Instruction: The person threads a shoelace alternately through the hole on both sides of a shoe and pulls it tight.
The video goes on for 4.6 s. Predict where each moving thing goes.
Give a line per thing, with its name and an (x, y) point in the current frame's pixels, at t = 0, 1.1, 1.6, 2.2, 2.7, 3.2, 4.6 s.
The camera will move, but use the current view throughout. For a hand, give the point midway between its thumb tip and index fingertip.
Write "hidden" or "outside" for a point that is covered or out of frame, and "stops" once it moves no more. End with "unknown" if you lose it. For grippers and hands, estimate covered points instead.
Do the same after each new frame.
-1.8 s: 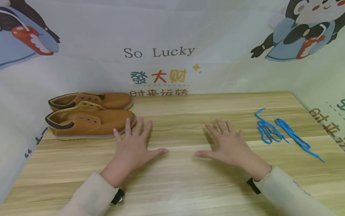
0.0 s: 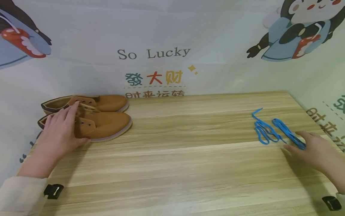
brown leather shoe: (86, 126) (87, 127) (87, 129) (102, 135) (126, 137) (137, 139) (156, 139)
blue shoelace: (290, 135) (288, 134) (289, 133) (294, 130) (280, 126) (253, 126) (207, 139)
left hand: (87, 121) (91, 124) (93, 125) (109, 131) (131, 134) (141, 135) (158, 137)
right hand: (278, 137) (284, 143) (289, 141) (288, 134) (275, 129) (251, 128) (206, 140)

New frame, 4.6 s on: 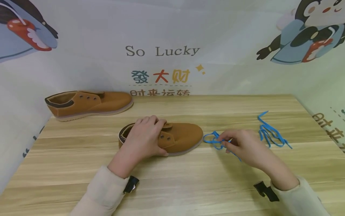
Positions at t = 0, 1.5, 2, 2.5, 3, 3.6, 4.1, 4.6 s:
blue shoelace: (217, 141) (213, 148) (209, 141) (210, 137) (209, 141) (199, 154) (208, 144) (209, 148)
right hand: (212, 141) (204, 157) (204, 158) (202, 153) (194, 150) (183, 142) (170, 139) (166, 147)

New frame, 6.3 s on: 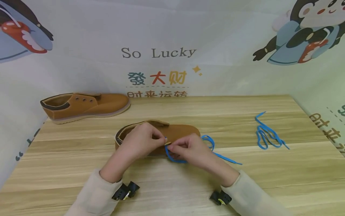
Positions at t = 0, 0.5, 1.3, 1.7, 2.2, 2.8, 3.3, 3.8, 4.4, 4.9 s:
blue shoelace: (206, 148) (178, 156) (174, 152) (173, 151) (169, 151) (168, 147) (171, 152) (171, 151) (173, 151) (173, 149)
left hand: (158, 142) (165, 135) (165, 129) (166, 126) (160, 117) (142, 100) (158, 110) (162, 118) (164, 128) (161, 130)
right hand: (165, 146) (167, 140) (167, 142) (168, 142) (167, 143) (167, 143) (168, 138) (165, 120) (162, 122) (162, 120)

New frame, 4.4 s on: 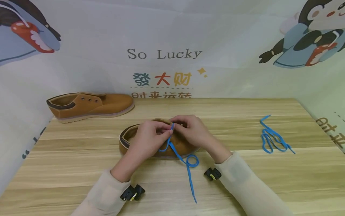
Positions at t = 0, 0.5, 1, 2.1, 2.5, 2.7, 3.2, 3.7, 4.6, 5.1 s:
blue shoelace: (176, 153) (177, 151) (177, 150) (176, 151) (176, 151) (176, 151) (176, 151) (176, 150) (173, 147) (171, 145)
left hand: (168, 129) (165, 131) (164, 129) (158, 118) (156, 122) stops
right hand: (166, 123) (166, 121) (166, 121) (165, 119) (165, 115) (166, 110) (164, 118) (168, 108) (181, 92) (184, 89)

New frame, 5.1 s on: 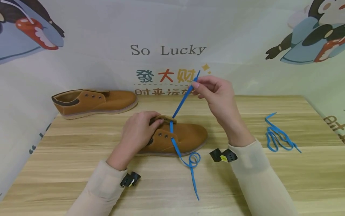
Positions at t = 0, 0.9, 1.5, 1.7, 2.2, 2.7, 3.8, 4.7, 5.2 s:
blue shoelace: (175, 143) (174, 141) (173, 141) (172, 141) (173, 142) (177, 145) (180, 149) (184, 153) (184, 153)
left hand: (160, 119) (160, 119) (160, 119) (160, 119) (158, 116) (158, 126) (157, 131) (154, 131) (154, 133)
right hand: (188, 86) (207, 74) (207, 83) (215, 79) (205, 93) (181, 115) (165, 130) (163, 137) (162, 138)

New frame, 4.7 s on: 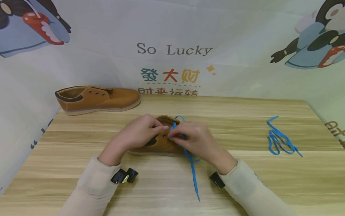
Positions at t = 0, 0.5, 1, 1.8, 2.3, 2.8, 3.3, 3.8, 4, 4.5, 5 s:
blue shoelace: (187, 153) (187, 153) (188, 155) (182, 140) (181, 138) (178, 136) (176, 134) (173, 132) (173, 131) stops
left hand: (157, 130) (158, 133) (163, 132) (159, 118) (151, 112) (139, 105) (129, 102) (120, 99) (118, 98) (107, 93) (117, 98)
right hand: (166, 136) (166, 138) (166, 137) (182, 119) (177, 121) (175, 122) (175, 121) (173, 126) (173, 127) (173, 128) (178, 128)

